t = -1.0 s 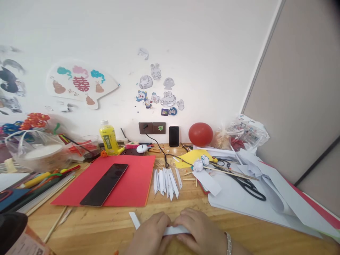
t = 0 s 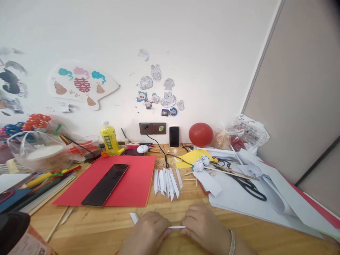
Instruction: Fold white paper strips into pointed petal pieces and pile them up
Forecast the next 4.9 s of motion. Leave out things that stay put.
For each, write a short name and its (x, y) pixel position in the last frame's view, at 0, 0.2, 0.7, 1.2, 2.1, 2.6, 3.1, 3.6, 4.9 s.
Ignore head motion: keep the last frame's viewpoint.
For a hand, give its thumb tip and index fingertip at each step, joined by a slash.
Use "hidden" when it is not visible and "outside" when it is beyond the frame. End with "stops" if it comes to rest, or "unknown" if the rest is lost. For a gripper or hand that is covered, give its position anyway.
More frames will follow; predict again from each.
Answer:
narrow folded white paper strip: (176, 227) (176, 227) (175, 223) (177, 222) (178, 223) (177, 219) (177, 220) (177, 223) (180, 236)
left hand: (168, 228)/(166, 238) (165, 231)/(166, 240) (167, 227)/(165, 242) (171, 217)/(160, 228) (169, 220)/(155, 237) (163, 217)/(162, 227) (163, 218)/(160, 227) (163, 223)/(162, 232) (171, 235)/(167, 246)
right hand: (177, 230)/(186, 231) (184, 228)/(186, 232) (189, 225)/(193, 239) (189, 222)/(192, 240) (188, 219)/(191, 236) (191, 214)/(194, 233) (191, 214)/(193, 233) (187, 218)/(191, 236) (176, 238)/(186, 245)

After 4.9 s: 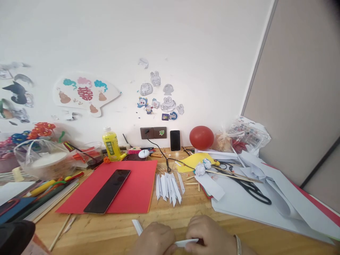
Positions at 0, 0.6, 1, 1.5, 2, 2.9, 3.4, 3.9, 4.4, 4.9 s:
narrow folded white paper strip: (183, 243) (184, 245) (180, 234) (177, 224) (176, 228) (173, 221) (175, 221) (175, 221) (180, 206) (179, 183)
left hand: (174, 243)/(171, 254) (178, 244)/outside (166, 236)/(161, 247) (165, 223)/(155, 237) (169, 221)/(152, 240) (164, 209)/(152, 227) (163, 210)/(154, 228) (165, 211)/(154, 230) (160, 207)/(153, 227) (155, 203)/(152, 222)
right hand: (180, 246)/(190, 253) (177, 254)/outside (189, 234)/(192, 247) (189, 220)/(196, 237) (190, 224)/(192, 231) (188, 218)/(189, 224) (188, 223)/(188, 226) (187, 218)/(194, 226) (192, 206)/(198, 215) (182, 194)/(182, 201)

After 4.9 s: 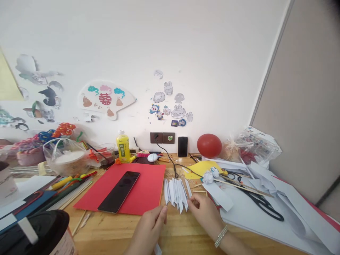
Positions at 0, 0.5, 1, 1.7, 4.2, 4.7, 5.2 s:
folded white paper petal: (158, 249) (154, 234) (185, 191) (184, 191) hidden hidden hidden
wide white paper strip: (220, 197) (220, 197) (220, 197) (215, 193) (180, 246) (179, 243) (184, 241)
left hand: (166, 206)/(162, 226) (147, 192)/(150, 206) (148, 197)/(150, 208) (155, 200)/(155, 213) unknown
right hand: (190, 201)/(190, 208) (163, 254)/(161, 248) (192, 194)/(193, 201) (222, 199)/(219, 205) (186, 241)/(188, 246) (184, 235)/(189, 244) (190, 244)/(189, 243)

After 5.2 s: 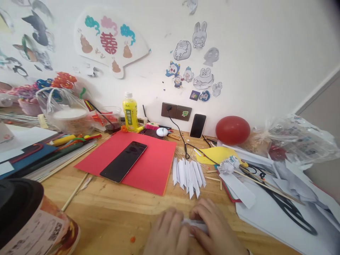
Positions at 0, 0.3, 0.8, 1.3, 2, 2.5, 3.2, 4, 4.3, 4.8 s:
wide white paper strip: (190, 225) (191, 218) (191, 221) (191, 222) (193, 212) (194, 212) (190, 221) (195, 221) (195, 220) (192, 218)
right hand: (195, 227)/(195, 227) (195, 217)/(197, 221) (194, 219)/(194, 223) (193, 218)/(193, 223) (199, 210)/(199, 205) (200, 208)/(200, 205) (199, 215)/(196, 214) (190, 231)/(186, 247) (195, 221)/(192, 246) (208, 199)/(205, 225)

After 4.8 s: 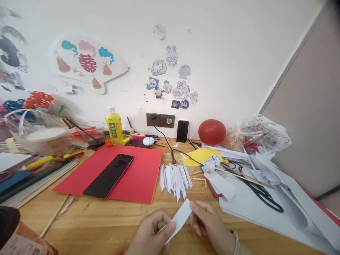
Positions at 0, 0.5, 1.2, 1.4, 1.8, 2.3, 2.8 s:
wide white paper strip: (178, 220) (180, 219) (178, 230) (178, 227) (173, 221) (176, 216) (180, 213)
left hand: (177, 219)/(168, 233) (185, 236)/(167, 240) (170, 226)/(176, 224) (167, 224)/(175, 224) (172, 225)/(174, 234) (176, 233)/(180, 230) (174, 234)/(181, 226)
right hand: (190, 199)/(191, 225) (195, 199)/(197, 221) (182, 244)/(178, 243) (184, 250)/(176, 225) (180, 244)/(175, 234) (187, 226)/(181, 238) (188, 241)/(183, 237)

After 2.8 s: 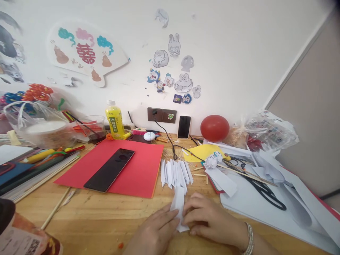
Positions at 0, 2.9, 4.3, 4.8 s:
wide white paper strip: (180, 208) hidden (193, 234) (194, 235)
right hand: (187, 235)/(182, 231) (183, 224)/(183, 211) (189, 216)/(191, 216) (188, 213)/(190, 215)

